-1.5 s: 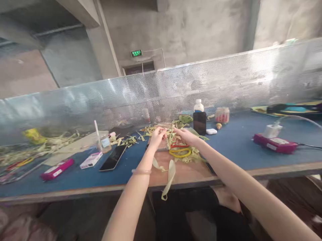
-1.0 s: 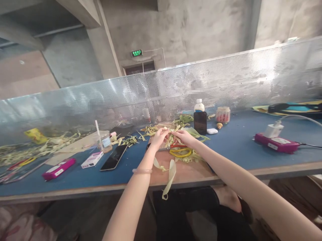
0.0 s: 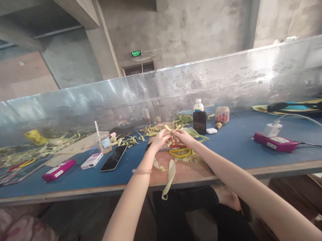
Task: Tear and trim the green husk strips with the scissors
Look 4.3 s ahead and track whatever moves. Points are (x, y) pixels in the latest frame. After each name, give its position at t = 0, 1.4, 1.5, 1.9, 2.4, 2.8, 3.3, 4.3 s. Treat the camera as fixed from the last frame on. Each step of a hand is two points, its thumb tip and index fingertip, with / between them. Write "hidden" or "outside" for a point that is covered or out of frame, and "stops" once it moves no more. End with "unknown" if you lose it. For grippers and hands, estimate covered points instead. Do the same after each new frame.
left hand: (171, 136)/(172, 131) (171, 135)/(173, 135) (171, 134)/(174, 135) (173, 136)/(173, 138) (172, 134)/(174, 136) (170, 134)/(171, 129) (172, 136)/(173, 130) (170, 131)/(172, 132)

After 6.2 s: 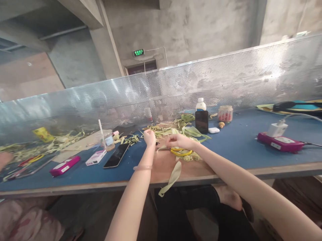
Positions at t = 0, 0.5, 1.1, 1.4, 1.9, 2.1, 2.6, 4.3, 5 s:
red and yellow handled scissors: (179, 151) (179, 151) (179, 151) (179, 151) (179, 151) (179, 151) (179, 149) (180, 145) (188, 121)
long pale husk strip with looped end: (173, 177) (173, 177) (174, 176) (167, 155) hidden hidden hidden hidden hidden
thin green husk piece: (147, 132) hidden hidden hidden (166, 134) (166, 134) (164, 133) hidden hidden
left hand: (152, 131)/(153, 128) (170, 134)/(172, 133) (165, 130)/(164, 125) (161, 130)/(160, 123) (161, 132)/(165, 125) (161, 132)/(166, 125) (160, 130)/(164, 125) (157, 129)/(157, 122) (160, 130)/(161, 124)
right hand: (168, 146)/(168, 147) (169, 140)/(169, 140) (179, 163)/(177, 161) (178, 150)/(176, 149) (180, 130)/(177, 125) (179, 137)/(176, 135) (179, 152)/(181, 149) (180, 148)/(179, 145) (188, 121)/(184, 121)

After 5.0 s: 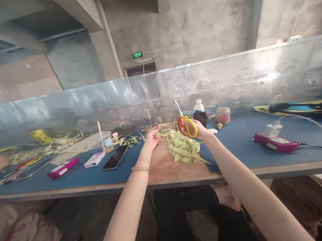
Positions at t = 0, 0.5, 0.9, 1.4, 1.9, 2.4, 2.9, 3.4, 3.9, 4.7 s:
red and yellow handled scissors: (185, 123) (182, 122) (185, 120) (204, 114) (189, 120) (187, 123) (191, 123) (229, 139) (232, 145) (232, 145)
left hand: (158, 132)/(159, 126) (182, 141)/(182, 139) (183, 139)/(183, 139) (176, 135)/(175, 139) (186, 139)/(188, 137) (185, 139)/(185, 139) (178, 135)/(178, 137) (167, 131)/(168, 128) (170, 133)/(171, 126) (170, 131)/(173, 132)
right hand: (185, 122)/(182, 123) (181, 122)/(179, 119) (185, 119)/(182, 116) (203, 115)/(207, 105) (189, 118)/(185, 116) (187, 122)/(183, 119) (188, 123)/(187, 115) (223, 140)/(225, 129) (178, 125)/(178, 131) (174, 128)/(172, 129)

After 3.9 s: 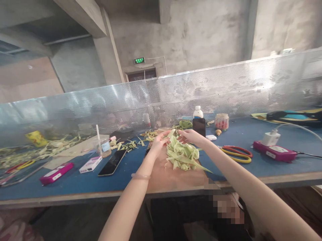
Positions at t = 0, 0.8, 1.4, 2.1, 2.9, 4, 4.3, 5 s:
left hand: (170, 138)/(170, 132) (169, 137)/(172, 137) (170, 137)/(171, 138) (170, 138)/(173, 139) (171, 140)/(173, 142) (169, 139)/(171, 142) stops
right hand: (178, 131)/(178, 137) (173, 134)/(172, 134) (172, 135)/(170, 137) (172, 136)/(171, 137) (172, 142)/(173, 141) stops

